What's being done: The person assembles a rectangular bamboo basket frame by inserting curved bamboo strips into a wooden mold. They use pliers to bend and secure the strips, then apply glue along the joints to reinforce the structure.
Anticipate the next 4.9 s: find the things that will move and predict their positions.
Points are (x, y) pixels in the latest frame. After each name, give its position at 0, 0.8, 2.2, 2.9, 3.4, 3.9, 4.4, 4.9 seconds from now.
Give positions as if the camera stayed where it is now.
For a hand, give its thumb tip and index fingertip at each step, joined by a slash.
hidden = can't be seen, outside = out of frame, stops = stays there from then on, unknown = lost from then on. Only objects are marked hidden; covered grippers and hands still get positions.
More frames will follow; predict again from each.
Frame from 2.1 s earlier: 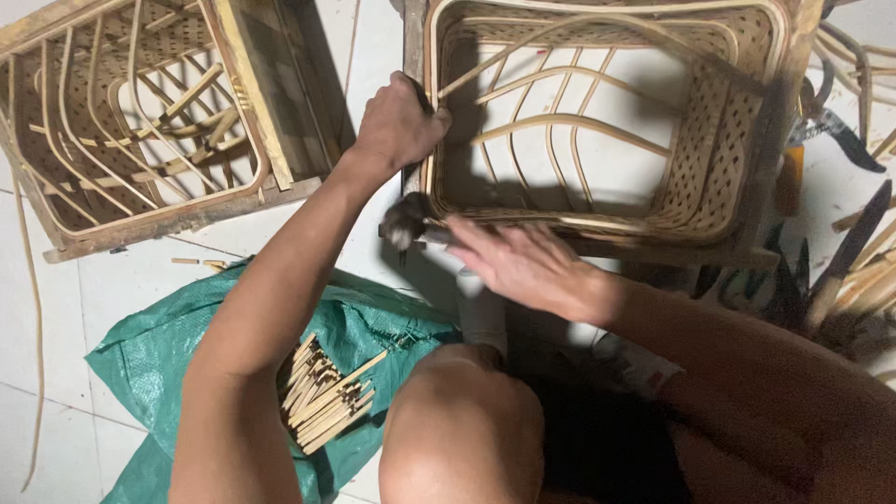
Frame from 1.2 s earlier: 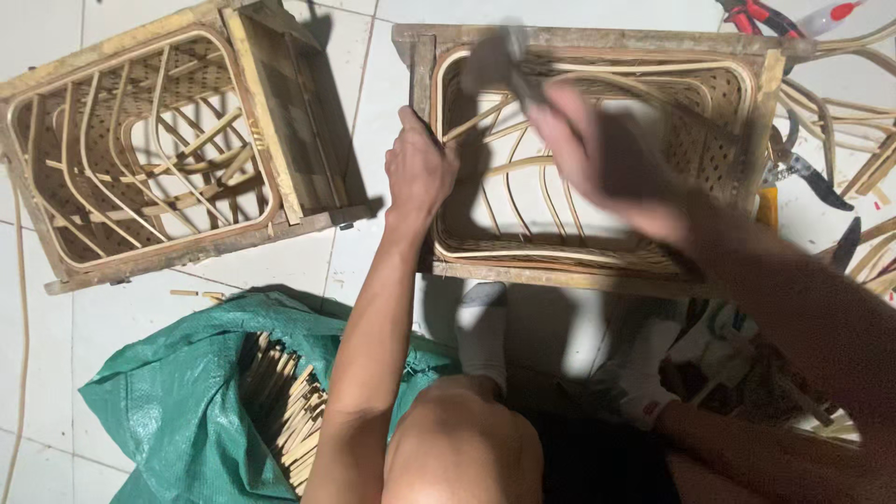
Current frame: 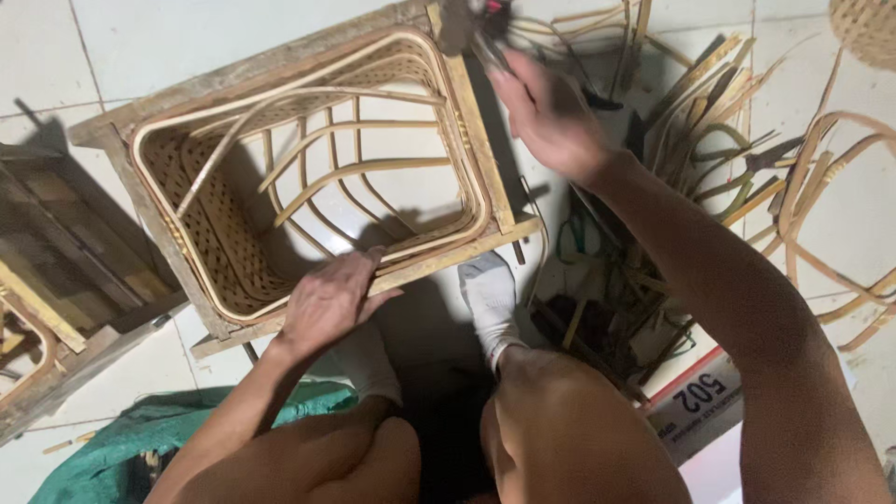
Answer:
hammer: (483, 49) (578, 194) (529, 172) stops
red-handled pliers: (497, 8) (497, 8) outside (435, 124) (426, 109) (434, 109) (441, 104) (451, 98)
left hand: (396, 288)/(376, 247) (387, 285)/(373, 243) (395, 95)/(387, 78) (424, 51)/(393, 12) (426, 48)/outside (429, 53)/(394, 5) (428, 48)/(395, 7) (429, 47)/(395, 14)
right hand: (506, 82)/(498, 84) (561, 219)/(575, 190) outside (426, 157)/(405, 140) (412, 128)/(400, 132) (431, 122)/(427, 137) (427, 142)/(416, 137) (451, 133)/(444, 145)

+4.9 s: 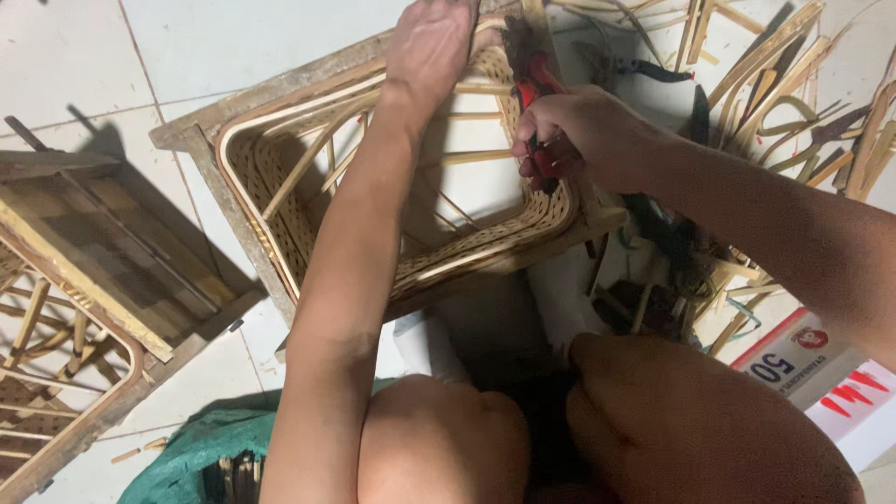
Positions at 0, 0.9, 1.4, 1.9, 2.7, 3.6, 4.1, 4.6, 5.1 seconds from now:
red-handled pliers: (535, 95) (541, 87) (623, 261) (630, 252) (629, 203) (555, 206) (590, 201) (618, 174) (611, 188)
left hand: (498, 41)/(463, 9) (462, 51)/(394, 34) (486, 301)/(461, 240) (480, 290)/(459, 243) (537, 258)/(531, 247) (538, 256)/(532, 252) (503, 300)/(480, 239) (441, 305)/(413, 279) (447, 327)/(413, 256)
right hand: (538, 131)/(527, 143) (539, 114)/(530, 123) (609, 288)/(632, 261) (610, 274)/(626, 232) (666, 182)/(653, 162) (607, 190)/(619, 169) (650, 174)/(630, 150) (630, 188)/(637, 169) (596, 63)/(596, 60)

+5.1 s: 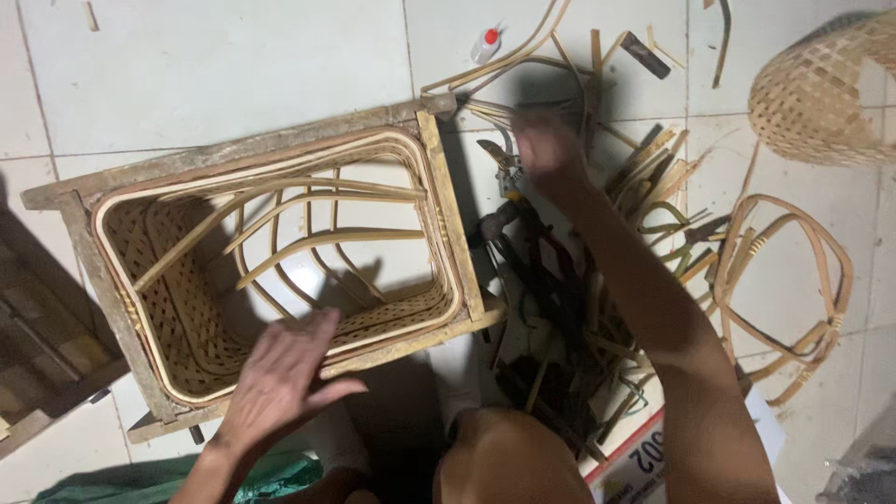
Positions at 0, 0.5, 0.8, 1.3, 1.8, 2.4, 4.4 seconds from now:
long curved bamboo strip: (511, 112) (492, 68) (436, 111) (313, 206) (263, 196) (298, 237) (296, 205)
left hand: (354, 388)/(323, 312) (148, 341)/(84, 333) (121, 332)/(89, 322) (115, 316)/(68, 298) (113, 312)/(70, 300) (115, 326)/(44, 307) (136, 334)/(77, 330)
right hand: (517, 136)/(518, 133) (472, 50)/(477, 55) (454, 108)/(456, 116) (78, 195)/(78, 183) (111, 284)/(93, 280) (137, 291)/(129, 283) (143, 182)/(120, 172)

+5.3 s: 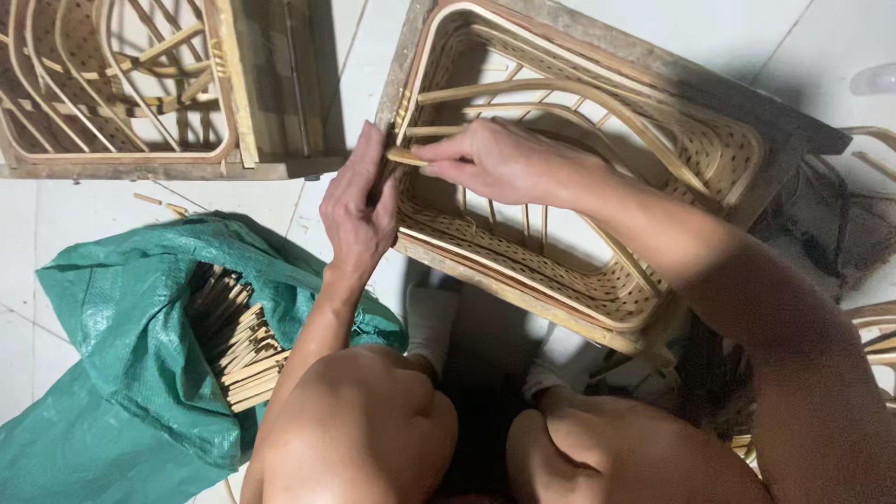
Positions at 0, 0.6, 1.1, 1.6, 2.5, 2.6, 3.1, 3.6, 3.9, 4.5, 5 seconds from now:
hammer: hidden hidden hidden (711, 299) (811, 103) (756, 85) (732, 40) (426, 40) (808, 80) (709, 312) (697, 325)
long curved bamboo strip: (567, 203) (523, 177) (561, 185) stops
left hand: (393, 171)/(373, 126) (389, 176)/(397, 135) (650, 147)/(672, 8) (685, 136)/(653, 68) (645, 101)/(612, 5) (646, 100)/outside (642, 89)/(600, 43) (646, 100)/(611, 68) (658, 99)/(618, 46) (603, 228)/(601, 199) (492, 282)/(519, 272)
right hand: (440, 169)/(421, 156) (442, 174)/(435, 142) (771, 273)/(795, 260) (694, 343)/(719, 329) (779, 158)/(779, 115) (730, 135)/(715, 105) (736, 80)/(725, 63) (466, 76)/(460, 35) (786, 157)/(794, 119) (691, 329)/(712, 311) (823, 260)/(826, 264)

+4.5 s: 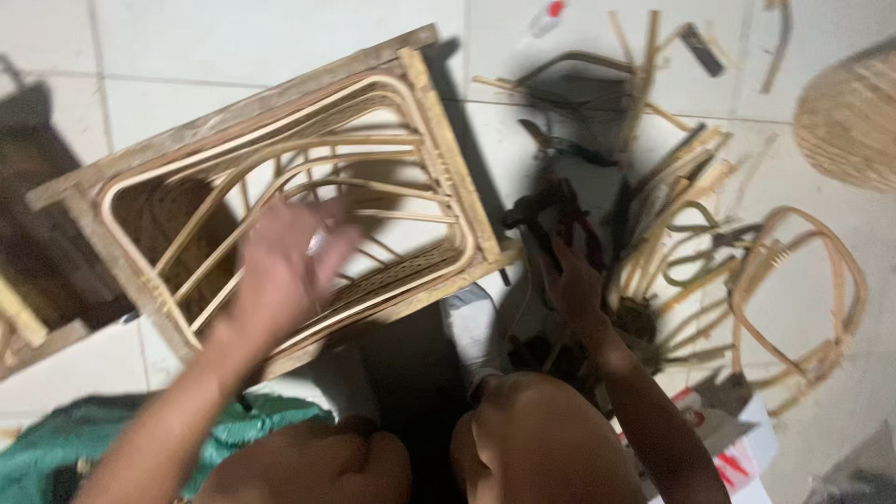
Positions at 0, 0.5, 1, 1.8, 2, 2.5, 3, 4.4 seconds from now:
thin bent bamboo strip: hidden hidden hidden hidden hidden (608, 83) (608, 83) (420, 206)
left hand: (354, 232)/(337, 208) (337, 316)/(352, 296) (327, 321)/(344, 290) (334, 303)/(350, 281) (333, 310)/(341, 297) (324, 324)/(336, 299) (326, 312)/(376, 299) (415, 285)/(421, 280)
right hand: (544, 261)/(553, 236) (598, 153)/(607, 154) (502, 79)/(517, 82) (582, 60)/(585, 58) (598, 118)/(611, 102) (591, 108)/(599, 92) (522, 95)/(529, 84) (394, 100)/(389, 115)

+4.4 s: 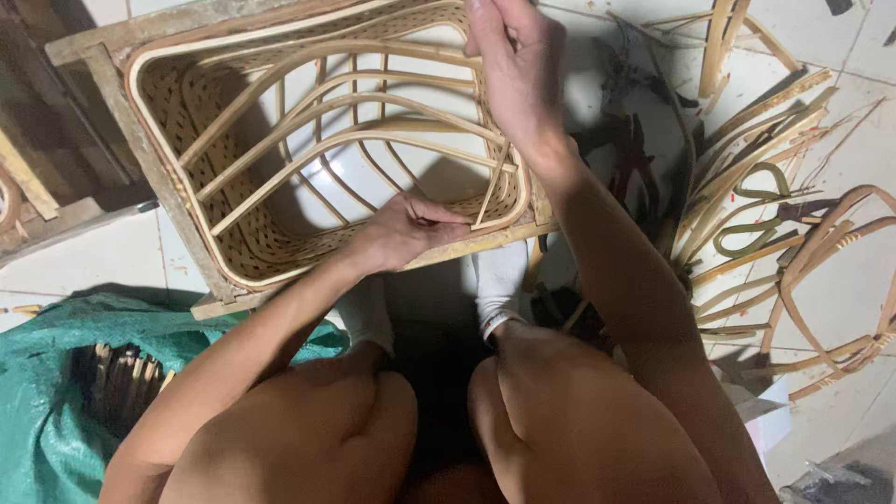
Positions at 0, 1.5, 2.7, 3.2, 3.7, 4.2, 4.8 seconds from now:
hammer: hidden (579, 278) (562, 249) (613, 242) (586, 249) (593, 246) (608, 167)
thin bent bamboo strip: (507, 140) (712, 182) stops
left hand: (464, 234)/(468, 228) (474, 242)/(482, 232) (445, 269)/(428, 243) (451, 274)/(432, 244) (445, 270)/(426, 244) (445, 274)/(431, 242) (434, 267)/(423, 238)
right hand: outside/(465, 20) (580, 306)/(581, 274) (571, 284)/(567, 242) (618, 276)/(618, 251) (589, 274)/(592, 246) (584, 278)/(587, 260) (596, 186)/(612, 171)

